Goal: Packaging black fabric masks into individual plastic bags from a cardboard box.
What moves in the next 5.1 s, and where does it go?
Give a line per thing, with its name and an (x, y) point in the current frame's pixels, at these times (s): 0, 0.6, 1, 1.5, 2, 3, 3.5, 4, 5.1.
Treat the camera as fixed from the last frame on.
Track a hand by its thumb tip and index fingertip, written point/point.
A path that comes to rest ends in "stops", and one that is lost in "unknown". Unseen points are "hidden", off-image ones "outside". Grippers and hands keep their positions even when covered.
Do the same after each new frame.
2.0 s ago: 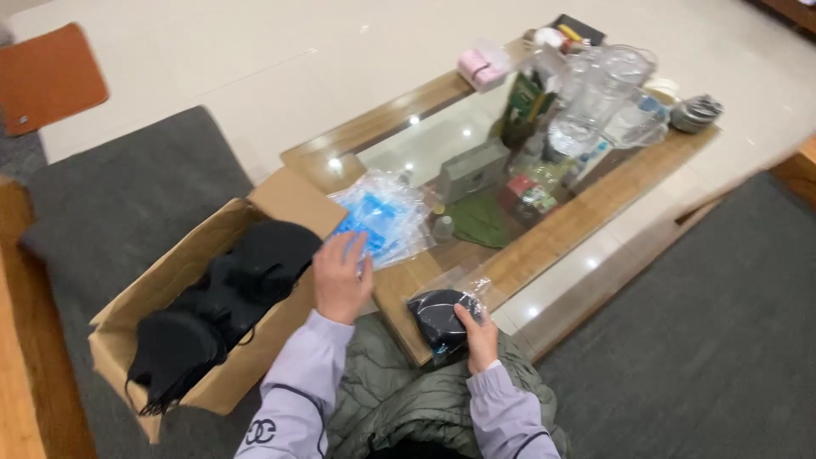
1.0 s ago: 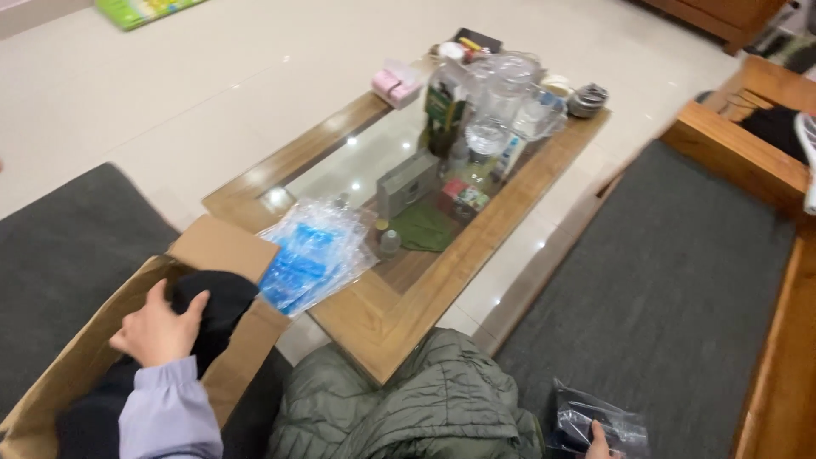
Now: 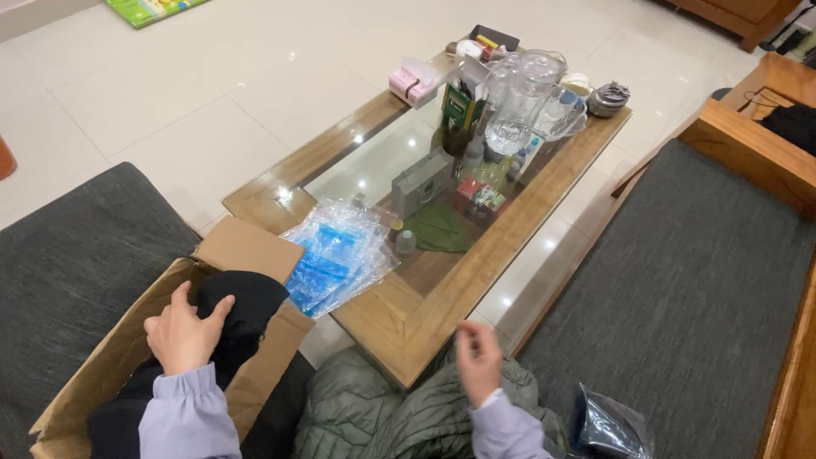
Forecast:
stack of black fabric masks: (240, 306) (214, 299) (332, 322) (404, 340) (405, 339) (373, 351) (370, 352) stops
black fabric mask: hidden hidden hidden hidden hidden hidden hidden (377, 347) (422, 309)
left hand: (228, 294)/(184, 284) (190, 277)/(186, 271) (320, 319)/(313, 307) (394, 349)/(392, 324) (384, 354)/(396, 329) (387, 359)/(382, 345) (385, 361)/(379, 349) (388, 367)/(376, 345) (383, 367)/(373, 352)
right hand: (464, 332)/(461, 327) (442, 364)/(436, 362) (423, 358)/(421, 341) (414, 344)/(407, 327) (415, 346)/(409, 331) (400, 359)/(413, 325) (404, 362)/(408, 336) (405, 359)/(403, 353) (435, 319)/(443, 301)

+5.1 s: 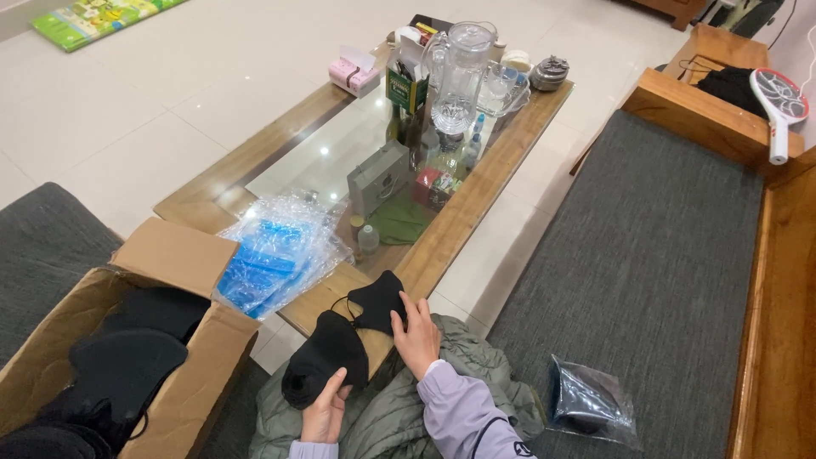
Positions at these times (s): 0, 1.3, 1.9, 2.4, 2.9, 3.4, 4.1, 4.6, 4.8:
black fabric mask: hidden hidden hidden hidden (319, 359) (326, 355) (377, 303) stops
right hand: (393, 311)/(401, 293) (344, 344)/(348, 339) (352, 354)/(354, 343) (347, 351)/(348, 325) (326, 347)/(333, 342) (360, 348)/(354, 343) (393, 314)/(404, 298) stops

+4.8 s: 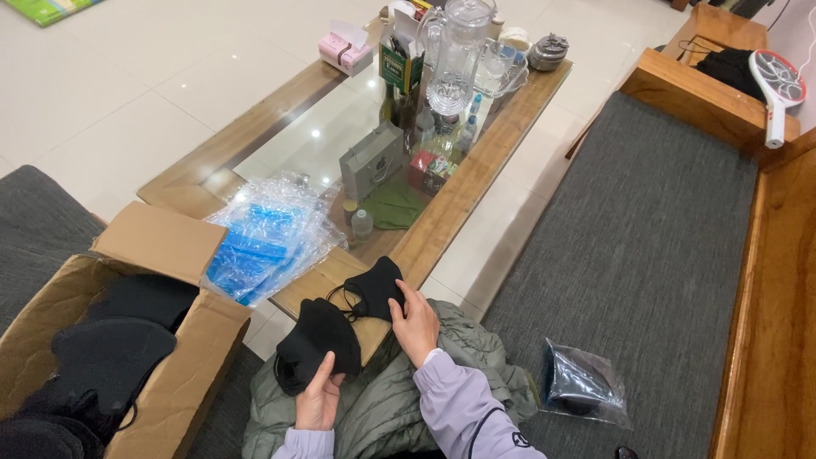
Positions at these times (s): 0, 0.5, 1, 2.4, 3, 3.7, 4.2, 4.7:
black fabric mask: hidden hidden (314, 343) (375, 284) stops
right hand: (393, 299)/(397, 280) (387, 293)/(391, 276) (322, 320)/(317, 302) (395, 298)/(399, 297) (387, 304)/(395, 282) (385, 302)/(394, 278) (318, 321)/(314, 306) (335, 339)/(334, 333)

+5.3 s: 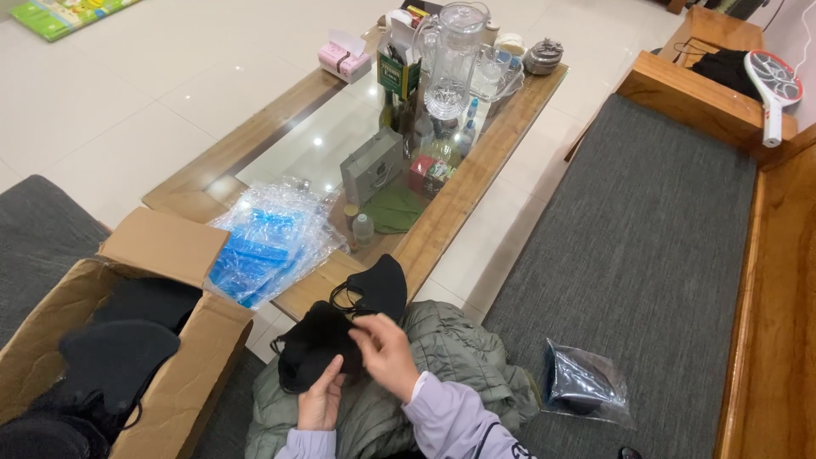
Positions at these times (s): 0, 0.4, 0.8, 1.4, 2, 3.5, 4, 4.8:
black fabric mask: (324, 338) (375, 285) (376, 285) (375, 285) (379, 282) (379, 282) hidden hidden
black fabric mask: hidden hidden hidden hidden hidden (319, 342) (366, 289) (374, 285)
right hand: (355, 331)/(354, 323) (393, 297)/(397, 294) (397, 299)/(404, 281) (395, 301)/(396, 285) (363, 305)/(358, 294) (350, 336)/(347, 330) (389, 294)/(390, 297) (396, 293)/(400, 285)

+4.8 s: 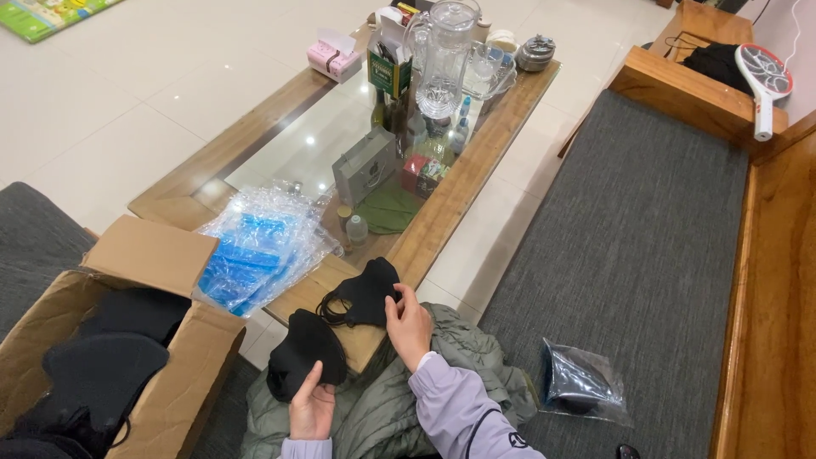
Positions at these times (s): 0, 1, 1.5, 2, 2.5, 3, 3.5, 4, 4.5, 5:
black fabric mask: hidden hidden (312, 354) (310, 359) (310, 346) (311, 349) (365, 294) stops
left hand: (320, 365)/(313, 353) (335, 367)/(317, 347) (339, 368)/(323, 351) (337, 369)/(322, 350) (327, 366)/(317, 350) (333, 369)/(317, 350) (315, 366)/(308, 354) (331, 366)/(312, 350) stops
right hand: (390, 299)/(394, 290) (330, 329)/(329, 304) (326, 330)/(322, 317) (322, 330)/(318, 327) (332, 358)/(330, 350) (338, 348)/(334, 343) (386, 299)/(389, 297) (390, 299)/(394, 291) stops

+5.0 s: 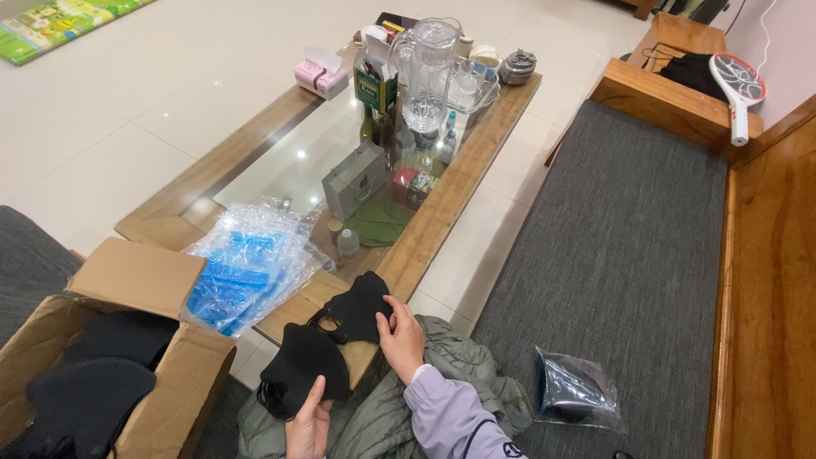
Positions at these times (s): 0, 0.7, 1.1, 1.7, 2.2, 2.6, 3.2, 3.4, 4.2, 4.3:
black fabric mask: hidden hidden (297, 375) (302, 364) (322, 328) (350, 306) (358, 308) stops
right hand: (380, 314)/(383, 298) (310, 346)/(309, 317) (307, 352)/(309, 346) (329, 371)/(330, 369) (356, 332)/(357, 332) (376, 316)/(376, 319) (377, 322)/(382, 301) (374, 324)/(376, 304) stops

